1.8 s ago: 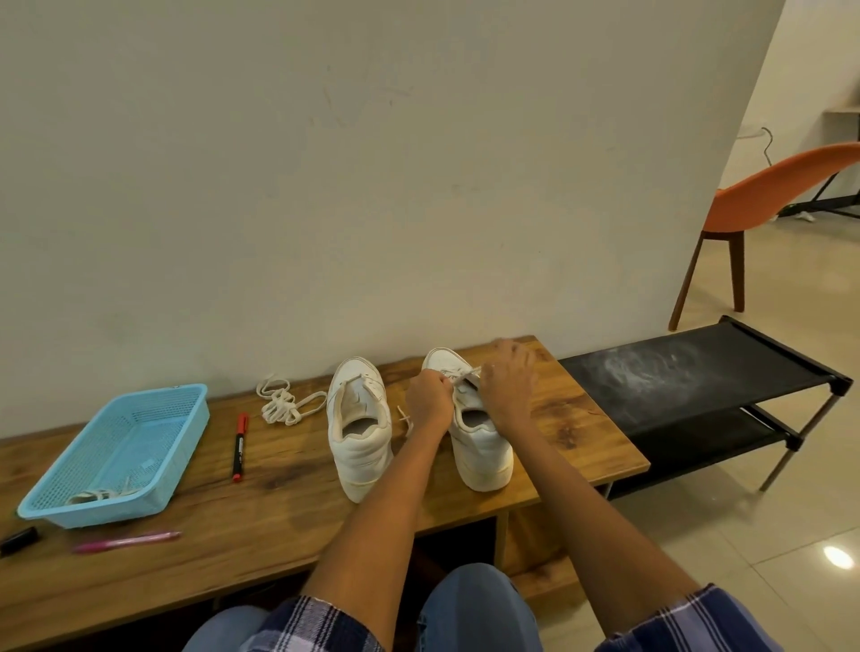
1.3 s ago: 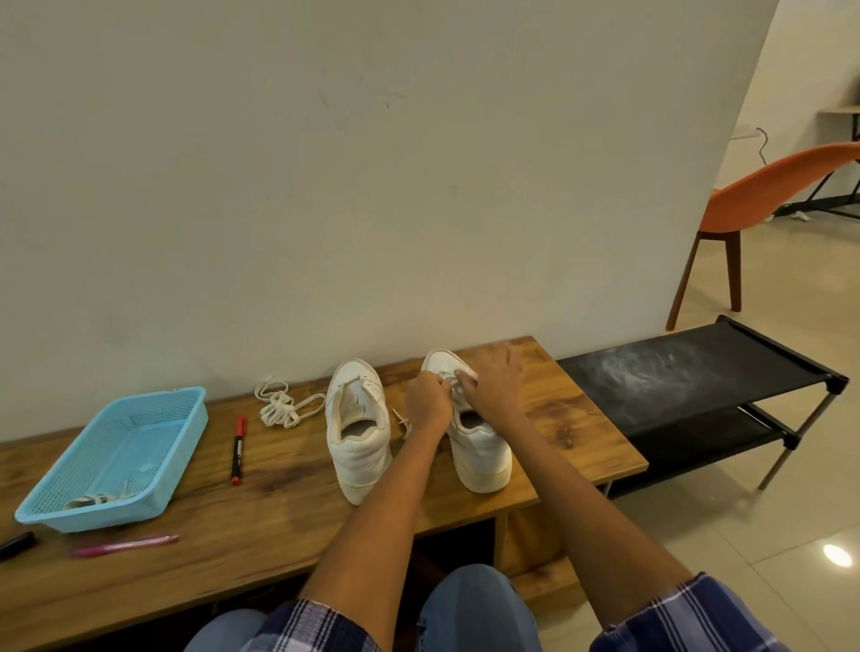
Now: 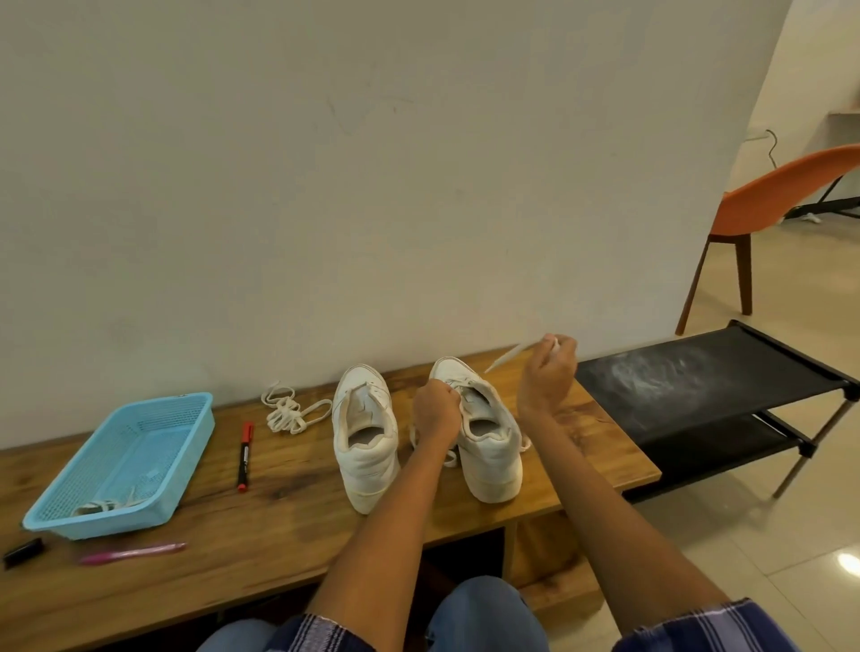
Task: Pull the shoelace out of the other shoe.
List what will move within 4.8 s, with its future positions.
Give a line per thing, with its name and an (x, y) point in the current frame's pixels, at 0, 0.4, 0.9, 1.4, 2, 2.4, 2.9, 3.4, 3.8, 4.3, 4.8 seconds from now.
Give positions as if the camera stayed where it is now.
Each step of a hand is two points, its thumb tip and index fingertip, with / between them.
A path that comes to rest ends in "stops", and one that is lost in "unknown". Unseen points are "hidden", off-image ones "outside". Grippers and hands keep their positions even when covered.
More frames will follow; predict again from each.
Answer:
white shoelace: (517, 352) (460, 387) (466, 391) (473, 376) (469, 373) (468, 380) (460, 374) (472, 363) (471, 376) stops
left hand: (448, 391)/(448, 406) (450, 392)/(451, 407) (459, 382)/(459, 384) (450, 362)/(453, 369) (458, 362)/(457, 373) (480, 368)/(453, 383) (431, 335)/(443, 344) (453, 342)/(464, 344) (473, 370)/(462, 376) (460, 379)/(446, 374) (471, 352)/(454, 373)
right hand: (552, 336)/(543, 343) (478, 364)/(494, 355) (484, 377)/(480, 388) (490, 375)/(490, 393) stops

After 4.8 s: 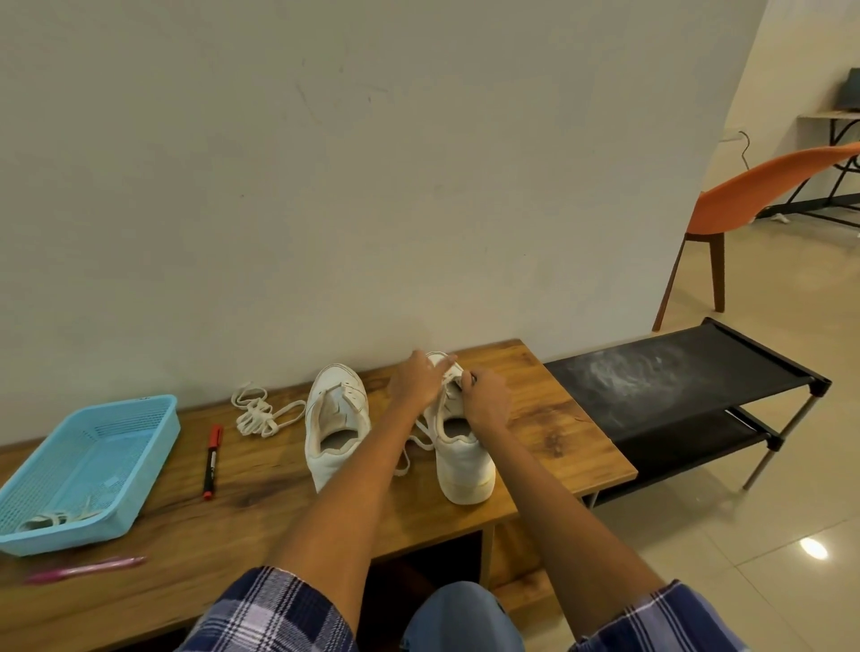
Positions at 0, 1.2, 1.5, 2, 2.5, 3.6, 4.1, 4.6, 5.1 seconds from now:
left hand: (449, 352)/(432, 373) (422, 383)/(423, 395) (421, 383)/(422, 395) (418, 385)/(420, 398) (418, 385)/(419, 400) (415, 386)/(418, 399) (417, 384)/(420, 399) (418, 378)/(396, 368) (439, 364)/(442, 367)
right hand: (470, 371)/(464, 389) (438, 373)/(441, 369) (435, 375)/(438, 367) (439, 382)/(442, 381) (435, 372)/(443, 377) (481, 331)/(467, 337) (458, 371)/(480, 345) (462, 381)/(462, 399) (461, 379)/(458, 394)

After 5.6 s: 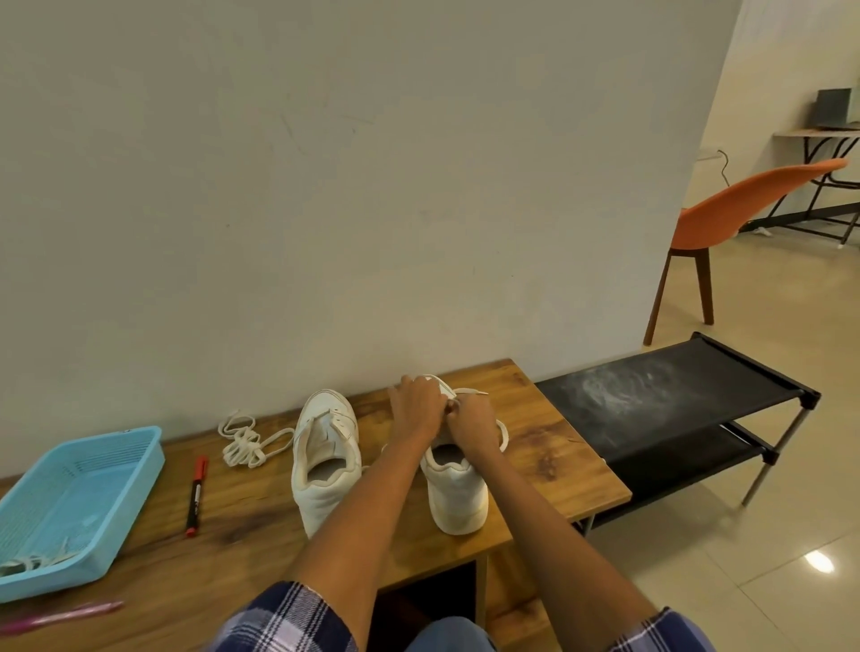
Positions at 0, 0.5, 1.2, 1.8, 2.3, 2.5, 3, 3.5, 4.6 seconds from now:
white shoelace: (442, 384) (435, 398) (432, 401) (433, 400) (444, 389) (440, 400) (441, 399) (442, 388) (438, 404)
left hand: (438, 387)/(435, 387) (399, 371)/(408, 371) (403, 362)/(407, 363) (400, 376)/(411, 377) (425, 375)/(433, 381) (411, 374)/(422, 375) (428, 388)/(421, 387) (433, 377)/(426, 388) (425, 390)/(393, 400)

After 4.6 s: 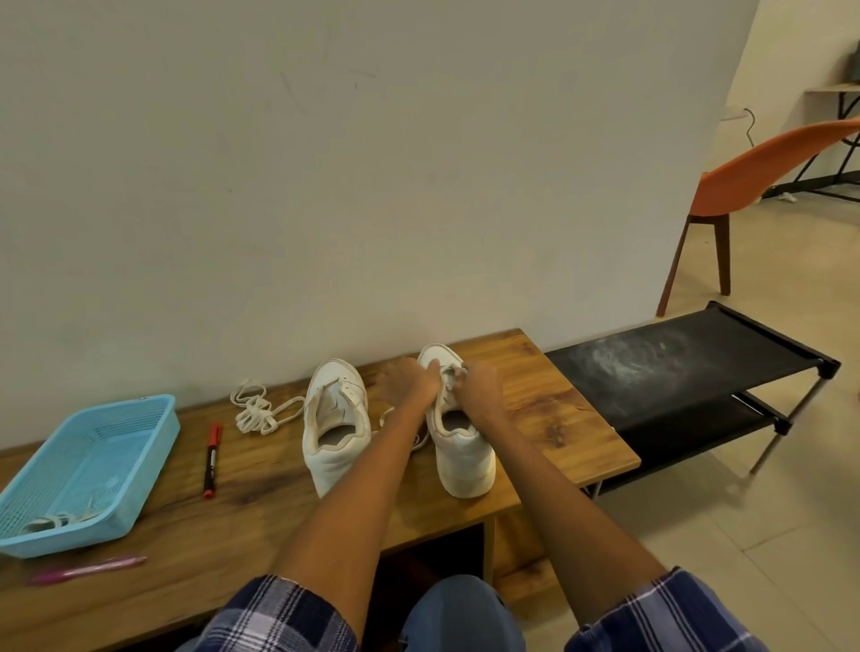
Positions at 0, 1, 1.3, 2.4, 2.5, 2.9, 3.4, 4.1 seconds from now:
white shoelace: (446, 372) (443, 366) (443, 364) (439, 356) (436, 368) stops
left hand: (433, 359)/(401, 369) (412, 379)/(414, 386) (414, 379)/(413, 385) (417, 376)/(413, 387) (416, 375)/(414, 385) (416, 376)/(415, 385) (415, 377)/(412, 384) (422, 373)/(419, 385)
right hand: (462, 371)/(459, 382) (473, 356)/(465, 343) (461, 355)/(459, 352) (445, 356)/(452, 343) (432, 368)/(439, 365) (431, 368)/(438, 366) (446, 353)/(451, 358) (448, 352)/(451, 356)

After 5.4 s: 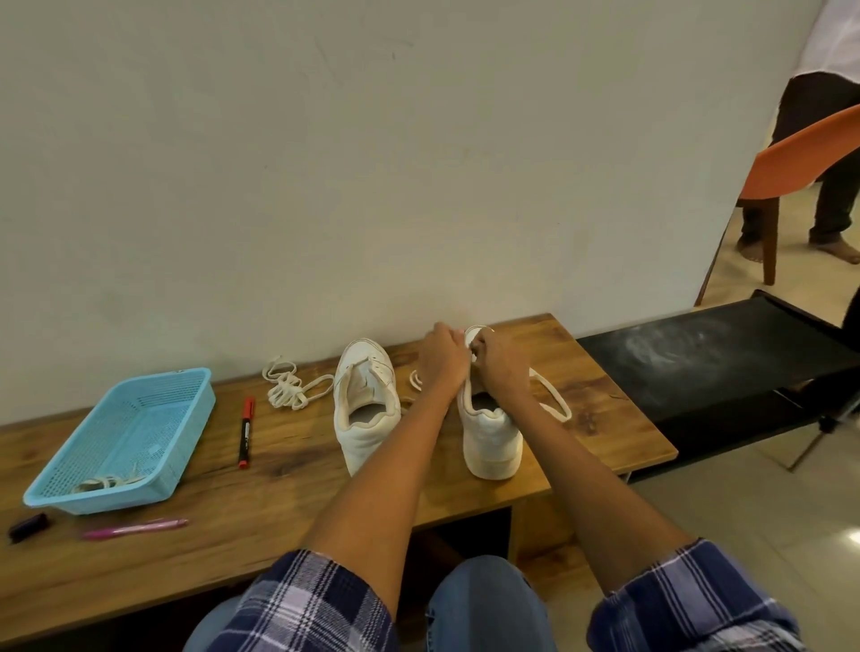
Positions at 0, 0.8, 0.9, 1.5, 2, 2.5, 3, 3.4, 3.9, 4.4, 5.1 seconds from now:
white shoelace: (477, 339) (536, 380) (545, 386) (556, 387) (559, 390) (469, 351) (474, 342) (478, 345) (478, 336) (486, 344) (469, 339)
left hand: (459, 332)/(452, 341) (448, 351)/(447, 350) (446, 353)/(445, 351) (461, 342)/(455, 339) (467, 326)/(473, 324) (438, 334)/(429, 338) (453, 324)/(466, 334) (480, 340)/(466, 323) (462, 316)/(470, 321) (477, 344)/(476, 339) (446, 332)/(455, 334)
right hand: (483, 339)/(481, 348) (596, 313)/(585, 309) (587, 292)/(574, 292) (463, 358)/(468, 357) (487, 360)/(499, 373) (488, 363)/(492, 370) (489, 359)/(491, 365) (486, 355)/(487, 361) (487, 358)/(487, 361) (485, 356)/(485, 367) (492, 349)/(492, 365)

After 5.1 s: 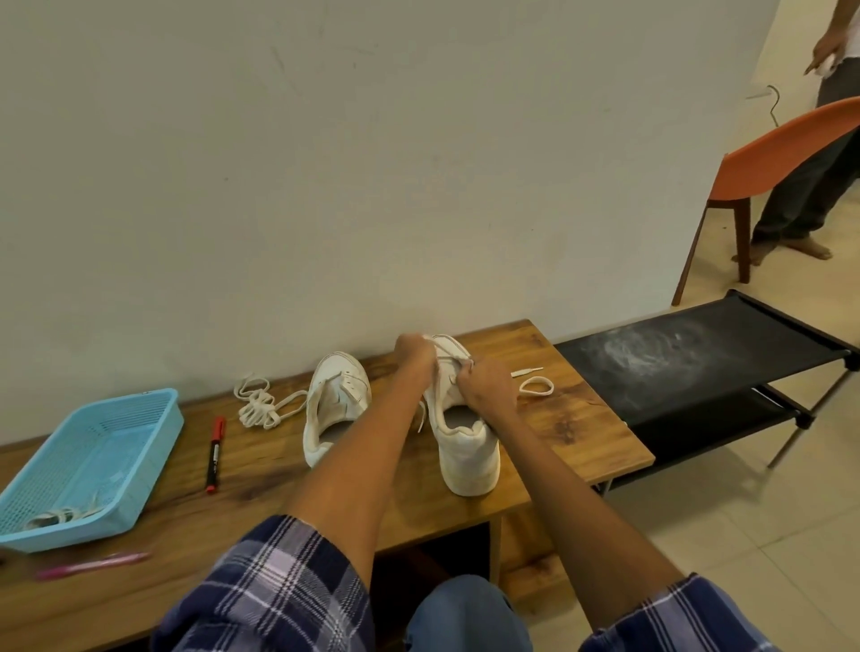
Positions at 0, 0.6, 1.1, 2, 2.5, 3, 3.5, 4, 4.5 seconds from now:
white shoelace: (443, 350) (454, 358) (451, 356) (450, 353) (441, 363) (418, 354) (421, 407) (405, 386) (434, 341)
left hand: (419, 344)/(430, 345) (457, 357)/(450, 362) (458, 353)/(440, 349) (446, 348)/(439, 354) (457, 329)/(436, 338) (406, 311)/(417, 299) (454, 360)/(436, 356) (429, 310)/(429, 319) (445, 273)/(452, 281)
right hand: (467, 360)/(468, 376) (467, 361)/(468, 376) (466, 360)/(469, 372) (467, 360)/(466, 374) (467, 362)/(468, 372) (465, 360)/(466, 376) (465, 362)/(468, 378) (451, 364)/(458, 343) (464, 312)/(456, 321)

